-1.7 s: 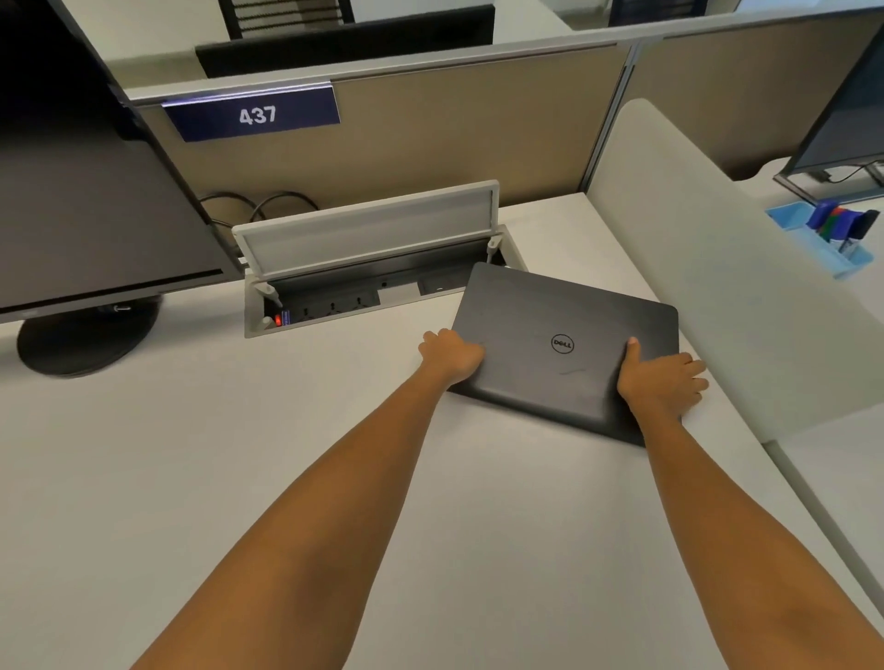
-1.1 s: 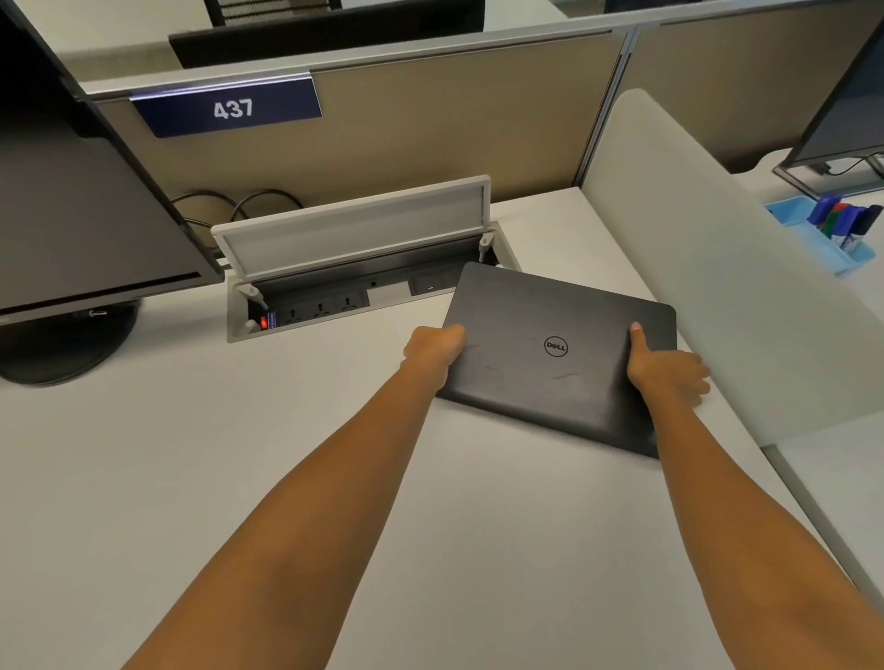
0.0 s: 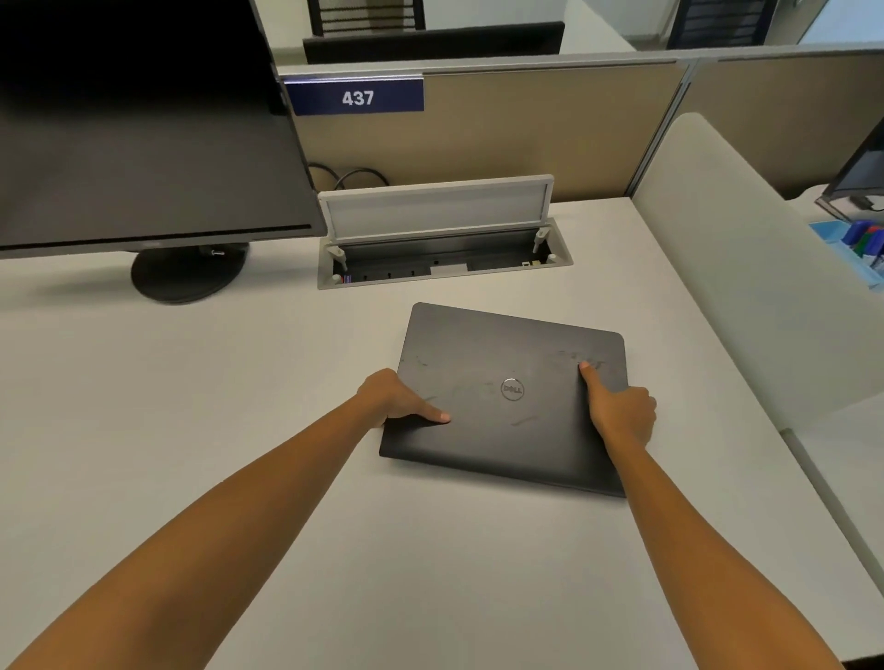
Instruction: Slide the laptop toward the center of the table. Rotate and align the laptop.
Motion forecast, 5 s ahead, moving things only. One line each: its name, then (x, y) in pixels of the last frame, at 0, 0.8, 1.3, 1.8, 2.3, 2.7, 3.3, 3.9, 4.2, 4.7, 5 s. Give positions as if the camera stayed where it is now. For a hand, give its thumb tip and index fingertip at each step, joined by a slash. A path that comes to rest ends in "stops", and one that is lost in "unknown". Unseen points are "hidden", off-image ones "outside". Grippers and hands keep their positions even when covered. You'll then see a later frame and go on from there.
dark gray Dell laptop: (511, 392) (455, 475) (472, 490) (473, 478) (473, 481) (474, 480) (475, 481) (473, 481) (466, 484) (476, 477) (490, 468)
left hand: (453, 416)/(415, 397) (390, 534)/(357, 497) (408, 548)/(372, 514) (416, 537)/(365, 514) (415, 544)/(361, 523) (408, 462)/(358, 419) (448, 432)/(413, 408) (458, 439)/(422, 397) (445, 444)/(411, 403) (439, 457)/(392, 432) (446, 482)/(418, 468)
right hand: (587, 362)/(621, 394) (525, 421)/(564, 443) (542, 436)/(575, 459) (542, 427)/(572, 443) (546, 433)/(575, 446) (552, 438)/(609, 444) (516, 523)/(556, 571) (491, 538)/(505, 553) (480, 525)/(525, 565) (547, 468)/(574, 489) (544, 404)/(567, 418)

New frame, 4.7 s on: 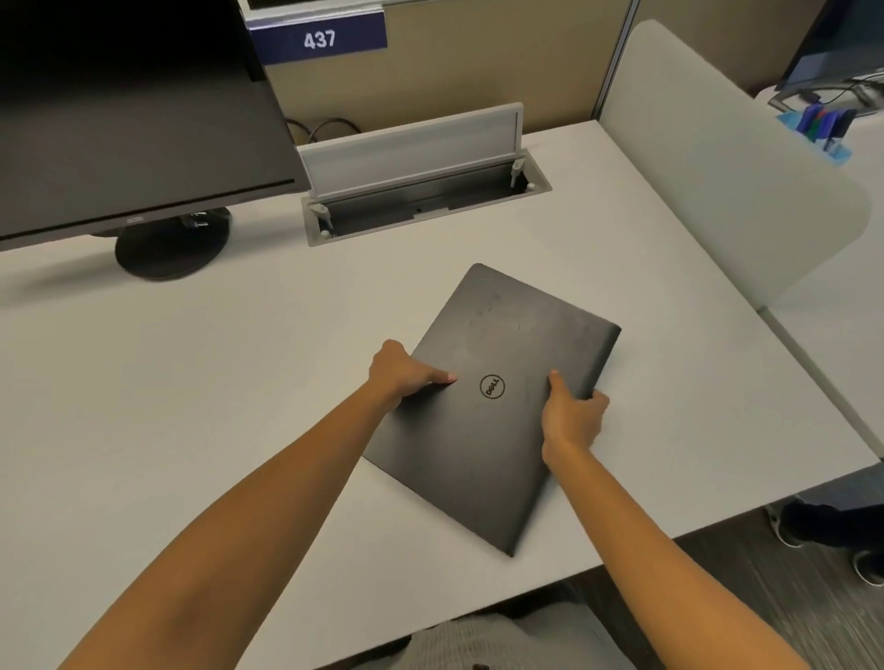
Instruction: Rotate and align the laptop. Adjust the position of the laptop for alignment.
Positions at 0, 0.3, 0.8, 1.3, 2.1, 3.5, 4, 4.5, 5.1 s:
dark gray Dell laptop: (493, 388) (505, 377) (503, 369) (487, 374) (482, 374) (486, 377) (485, 382) stops
left hand: (457, 375)/(408, 364) (468, 394)/(438, 391) (506, 426)/(489, 443) (497, 423)/(501, 454) (533, 441)/(521, 456) (400, 384)/(380, 393) (399, 399)/(372, 408) (408, 396)/(381, 399) (411, 401)/(377, 405)
right hand: (557, 368)/(583, 386) (547, 310)/(568, 324) (459, 306)/(470, 291) (425, 333)/(427, 312) (428, 336)/(431, 308) (549, 352)/(600, 356) (546, 355)/(591, 360) (557, 355)/(583, 375) (562, 351)/(583, 347)

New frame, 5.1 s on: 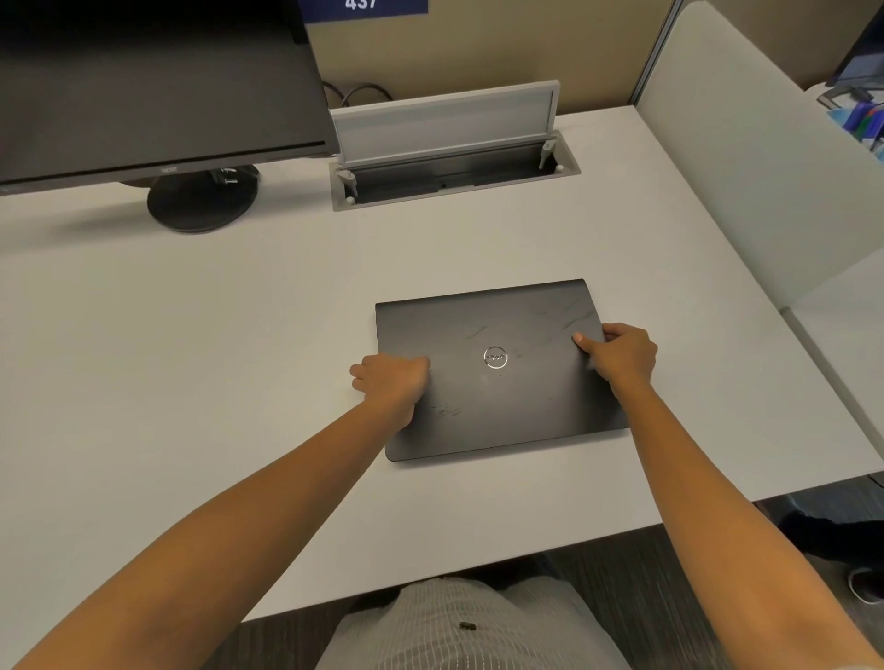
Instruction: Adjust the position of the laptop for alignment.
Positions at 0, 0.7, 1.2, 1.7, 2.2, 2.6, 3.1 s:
dark gray Dell laptop: (496, 361) (498, 373) (498, 374) (498, 373) (514, 370) stops
left hand: (421, 367)/(388, 369) (435, 381)/(378, 380) (435, 380)/(379, 381) (435, 381)/(379, 378) (451, 379)/(397, 377) (455, 373)/(403, 373) (466, 377)/(407, 343)
right hand: (575, 332)/(597, 331) (581, 343)/(602, 339) (582, 343)/(602, 337) (582, 343)/(600, 336) (597, 337)/(614, 330) (605, 340)/(623, 331) (584, 345)/(620, 316)

